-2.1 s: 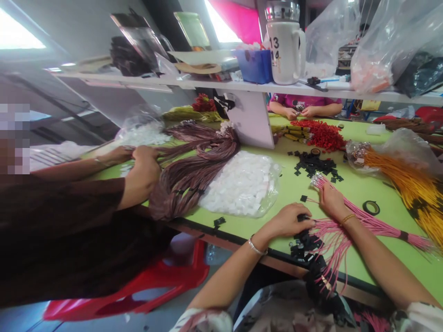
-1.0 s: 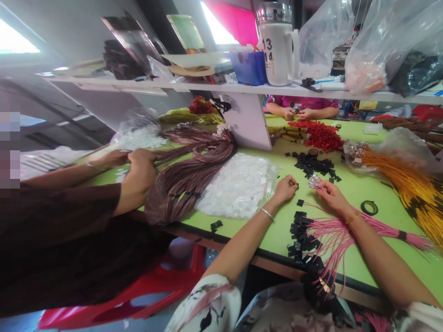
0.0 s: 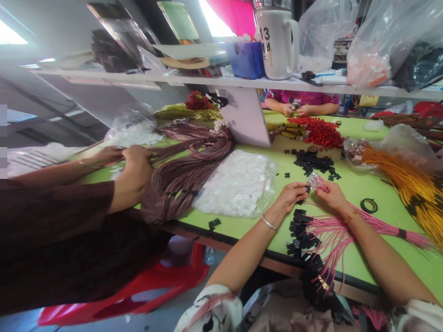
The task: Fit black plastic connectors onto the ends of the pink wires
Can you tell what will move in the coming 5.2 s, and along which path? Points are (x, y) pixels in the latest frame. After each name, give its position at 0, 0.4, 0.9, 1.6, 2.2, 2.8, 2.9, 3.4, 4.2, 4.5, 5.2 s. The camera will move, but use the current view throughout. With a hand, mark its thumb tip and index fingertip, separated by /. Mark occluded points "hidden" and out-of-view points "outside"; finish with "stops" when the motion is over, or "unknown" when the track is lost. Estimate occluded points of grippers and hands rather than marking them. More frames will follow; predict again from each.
pile of black connectors: (314, 163) (314, 163) (321, 165) (321, 168) (311, 173) stops
black plastic connector: hidden hidden hidden hidden (309, 186) (313, 189) (313, 191) (313, 195) hidden hidden hidden
black plastic connector: hidden hidden hidden hidden hidden hidden hidden hidden (286, 192) (290, 191) (308, 193)
left hand: (209, 192)/(209, 188) (212, 192)/(212, 189) (213, 176)/(213, 176) (202, 178)/(206, 174) (205, 189)/(208, 187) (212, 191)/(209, 186) (212, 192)/(210, 186) (215, 195)/(211, 191) (189, 196)/(193, 192) (192, 194)/(197, 193) (210, 196)/(206, 191)

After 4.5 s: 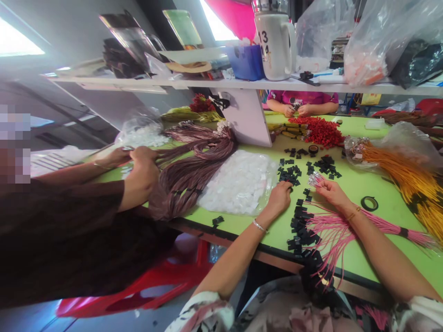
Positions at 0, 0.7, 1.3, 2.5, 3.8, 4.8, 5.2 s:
black plastic connector: (290, 189) (307, 190) (309, 192) (309, 193) hidden hidden hidden
left hand: (193, 193)/(198, 191) (211, 194)/(206, 190) (212, 191)/(207, 191) (213, 195)/(210, 196) (206, 194)/(205, 188) (215, 196)/(209, 194) (195, 192)/(196, 191)

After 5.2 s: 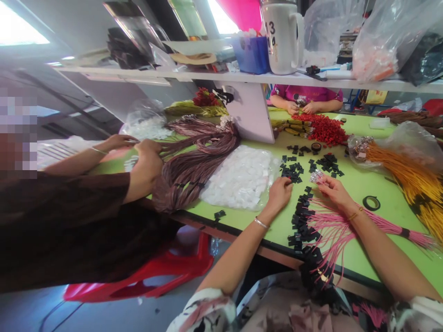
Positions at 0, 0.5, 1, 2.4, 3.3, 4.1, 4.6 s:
black plastic connector: (289, 183) (292, 188) (309, 191) (309, 190) hidden hidden hidden
black plastic connector: hidden hidden hidden hidden (304, 188) (312, 190) (312, 191)
left hand: (197, 189)/(197, 189) (193, 192)/(195, 189) (207, 192)/(205, 190) (206, 195)/(206, 188) (203, 192)/(203, 184) (211, 192)/(208, 189) (212, 193)/(211, 189)

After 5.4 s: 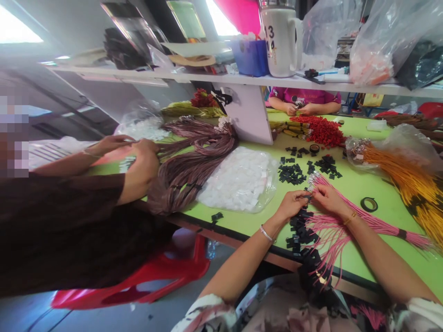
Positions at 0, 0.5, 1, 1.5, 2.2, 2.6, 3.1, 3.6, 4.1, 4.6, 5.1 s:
black plastic connector: hidden (289, 179) (296, 184) (309, 190) (308, 195) hidden hidden hidden hidden hidden hidden
black plastic connector: hidden hidden hidden hidden hidden (297, 180) (302, 185) (307, 190) (308, 192) (309, 198) hidden
left hand: (209, 201)/(213, 196) (192, 184)/(194, 184) (200, 190)/(200, 184) (212, 193)/(208, 188) (212, 198)/(208, 195) (202, 187)/(201, 183) (204, 181)/(204, 185) (210, 189)/(211, 188) (211, 189)/(212, 191) (210, 197)/(213, 200) (201, 187)/(200, 183)

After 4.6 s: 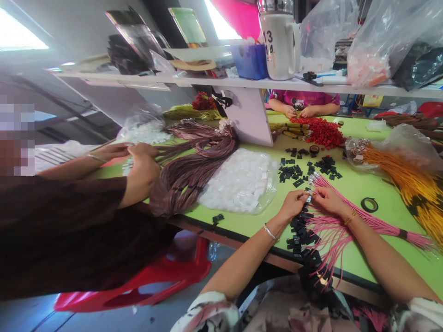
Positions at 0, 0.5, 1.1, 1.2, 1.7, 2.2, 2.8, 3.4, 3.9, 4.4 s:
black plastic connector: hidden (299, 182) (308, 190) (308, 188) (310, 190) (311, 191) (311, 191) (310, 193) (310, 196) hidden
left hand: (210, 198)/(213, 202) (201, 188)/(200, 184) (209, 192)/(208, 189) (209, 193)/(208, 189) (211, 193)/(210, 191) (212, 198)/(210, 190) (211, 197)/(214, 190) (212, 199)/(212, 195) (211, 200)/(211, 198) (204, 187)/(204, 185)

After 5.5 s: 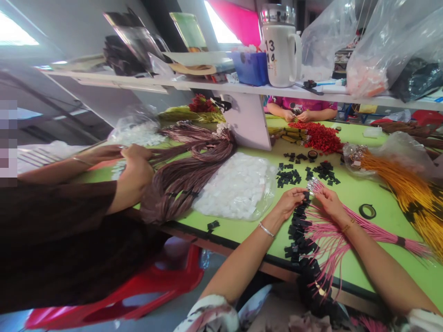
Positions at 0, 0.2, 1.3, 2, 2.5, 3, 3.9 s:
bundle of pink wires: (347, 226) (345, 225) (350, 230) (358, 236) (357, 236) (358, 238) (351, 231)
black plastic connector: hidden hidden (303, 188) (315, 197) (315, 202) (316, 204) (311, 205)
left hand: (210, 198)/(209, 193) (209, 200)/(209, 195) (202, 193)/(206, 192) (208, 196)/(207, 191) (208, 196)/(207, 193) (208, 199)/(208, 190) (208, 202)/(209, 197)

